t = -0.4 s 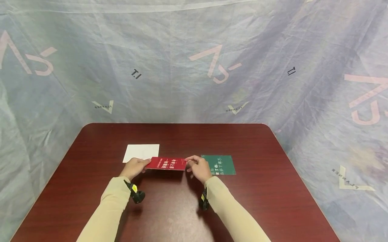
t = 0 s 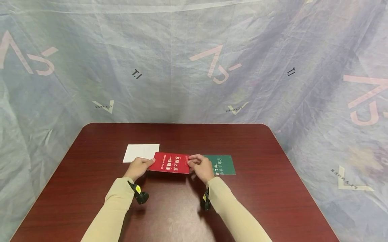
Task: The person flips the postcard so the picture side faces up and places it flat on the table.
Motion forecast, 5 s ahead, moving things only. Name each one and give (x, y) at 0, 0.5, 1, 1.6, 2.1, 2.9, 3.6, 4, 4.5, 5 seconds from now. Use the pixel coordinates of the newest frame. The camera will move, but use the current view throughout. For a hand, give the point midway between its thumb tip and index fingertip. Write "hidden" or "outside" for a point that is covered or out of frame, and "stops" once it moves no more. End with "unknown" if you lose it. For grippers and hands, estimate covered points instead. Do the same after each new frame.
red postcard with white back: (170, 163) (171, 161) (173, 160) (178, 160) (179, 160) (186, 162) (192, 164) (196, 166) (201, 167) (205, 168)
left hand: (154, 163) (155, 163) (157, 163) (161, 162) (163, 162) (170, 167) (176, 168) (179, 170) (184, 172) (187, 174)
right hand: (188, 161) (189, 159) (190, 160) (195, 159) (196, 160) (203, 162) (209, 163) (213, 165) (218, 166) (222, 168)

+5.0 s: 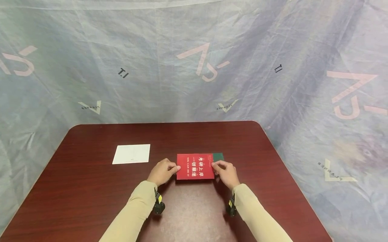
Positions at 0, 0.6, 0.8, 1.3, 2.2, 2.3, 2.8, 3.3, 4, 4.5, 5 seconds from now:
red postcard with white back: (195, 166) (200, 169) (202, 170) (206, 173) (213, 176) (213, 177) (213, 179) (213, 181) (214, 183) stops
left hand: (177, 172) (183, 176) (184, 176) (189, 179) (196, 183) stops
right hand: (212, 166) (217, 169) (219, 169) (223, 171) (230, 175) (230, 176) (231, 178) (230, 180) (232, 182) (232, 183) (232, 186)

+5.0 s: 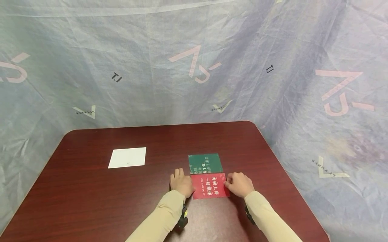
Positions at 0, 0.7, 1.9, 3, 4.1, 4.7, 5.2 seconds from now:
left hand: (192, 187) (188, 178) (166, 170) (147, 168) (126, 165) (113, 167) (109, 167)
right hand: (227, 185) (220, 172) (196, 164) (178, 163) (159, 164) (156, 165) (150, 165)

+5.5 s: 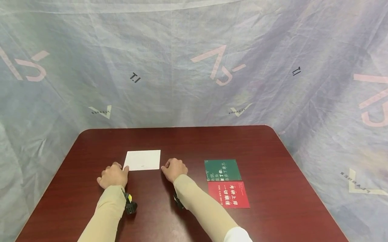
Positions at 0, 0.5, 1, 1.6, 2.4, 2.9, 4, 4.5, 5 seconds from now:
green postcard with white back: (142, 160) (142, 160) (143, 159) (143, 159) (147, 157) (150, 156) (156, 157) (159, 156) (165, 156)
left hand: (124, 169) (125, 169) (127, 169) (127, 169) (131, 166) (134, 165) (137, 160) (138, 160) (145, 163)
right hand: (165, 168) (162, 166) (159, 167) (159, 167) (164, 163) (167, 161) (174, 160) (177, 160) (183, 159)

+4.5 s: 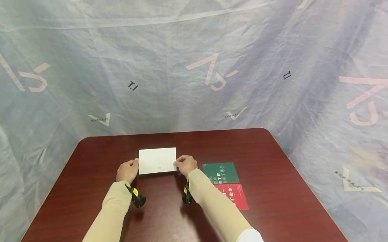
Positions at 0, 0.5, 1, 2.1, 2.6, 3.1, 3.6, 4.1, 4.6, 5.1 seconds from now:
green postcard with white back: (158, 161) (163, 160) (167, 159) (167, 161) (166, 161) (170, 159) (175, 159) (180, 158) (182, 159) (183, 160)
left hand: (137, 165) (144, 168) (148, 166) (149, 167) (146, 162) (152, 164) (158, 165) (163, 164) stops
right hand: (175, 164) (181, 163) (185, 161) (185, 158) (185, 162) (188, 161) (193, 163) (198, 163) (199, 164) (201, 165)

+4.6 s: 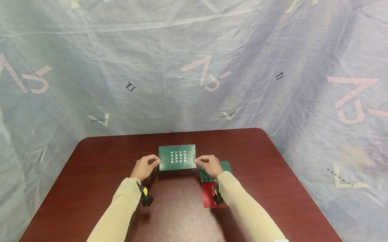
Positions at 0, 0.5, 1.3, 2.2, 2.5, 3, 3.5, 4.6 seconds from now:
green postcard with white back: (178, 157) (179, 158) (179, 161) (180, 172) (180, 174) (180, 178) (180, 179) (180, 182)
left hand: (160, 162) (161, 163) (162, 166) (162, 177) (162, 180) (161, 183) stops
right hand: (195, 162) (196, 163) (196, 165) (198, 177) (198, 180) (198, 183) stops

